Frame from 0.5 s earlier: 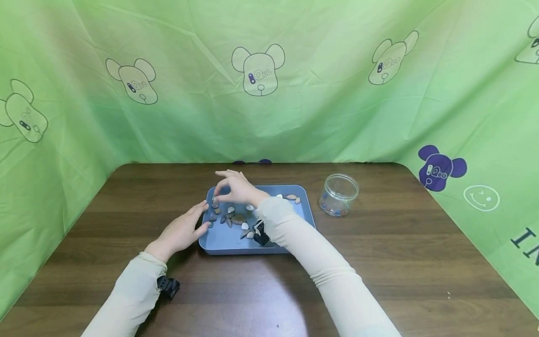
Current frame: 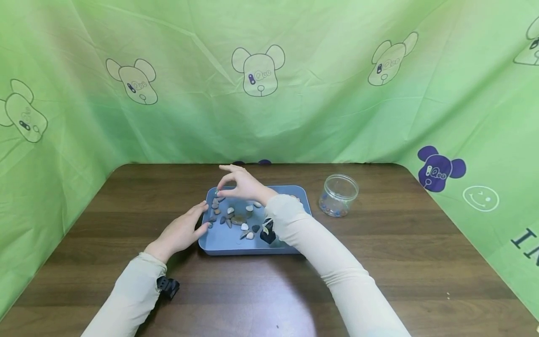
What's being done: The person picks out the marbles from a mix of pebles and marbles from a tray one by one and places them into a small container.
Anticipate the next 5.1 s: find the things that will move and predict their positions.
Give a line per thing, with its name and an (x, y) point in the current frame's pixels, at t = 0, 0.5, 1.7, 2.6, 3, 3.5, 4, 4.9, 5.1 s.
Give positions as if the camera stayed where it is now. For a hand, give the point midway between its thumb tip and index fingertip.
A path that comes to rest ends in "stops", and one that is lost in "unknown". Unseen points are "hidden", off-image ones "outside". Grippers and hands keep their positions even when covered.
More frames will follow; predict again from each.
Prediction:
teal glass marble: (217, 193) hidden (239, 183) (256, 181) (268, 182) (283, 181) (300, 181) (325, 178) (330, 179)

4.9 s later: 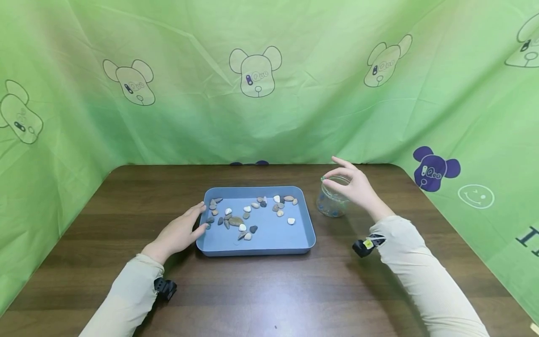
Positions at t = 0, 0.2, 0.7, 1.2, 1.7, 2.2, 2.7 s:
teal glass marble: (323, 179) (327, 180) (334, 178) hidden hidden hidden hidden
right hand: (338, 181) (343, 181) (351, 179) (355, 178) (357, 177) (347, 173) (324, 171)

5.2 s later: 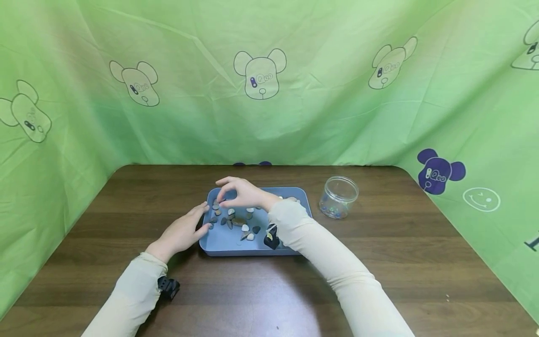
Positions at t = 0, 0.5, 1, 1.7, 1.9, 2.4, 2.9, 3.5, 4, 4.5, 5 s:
green glass marble: hidden (211, 228) (211, 228) (211, 230) (211, 230) (211, 225) (215, 218) (219, 211) (228, 204) (238, 201) (245, 196)
right hand: (234, 204) (229, 217) (226, 224) (227, 230) (227, 230) (227, 226) (232, 219) (236, 211) (244, 205) (253, 201) (260, 198)

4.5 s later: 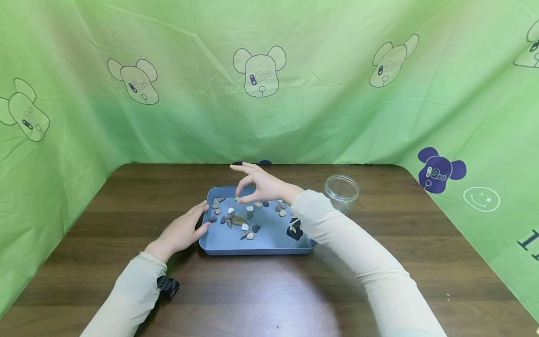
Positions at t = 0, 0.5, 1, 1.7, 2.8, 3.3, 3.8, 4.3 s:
green glass marble: (237, 199) (245, 195) (254, 190) (267, 188) (290, 184) (305, 183) (319, 184) (330, 183)
right hand: (252, 200) (260, 196) (270, 192) (283, 189) (306, 187) (321, 186) (336, 186) (346, 186)

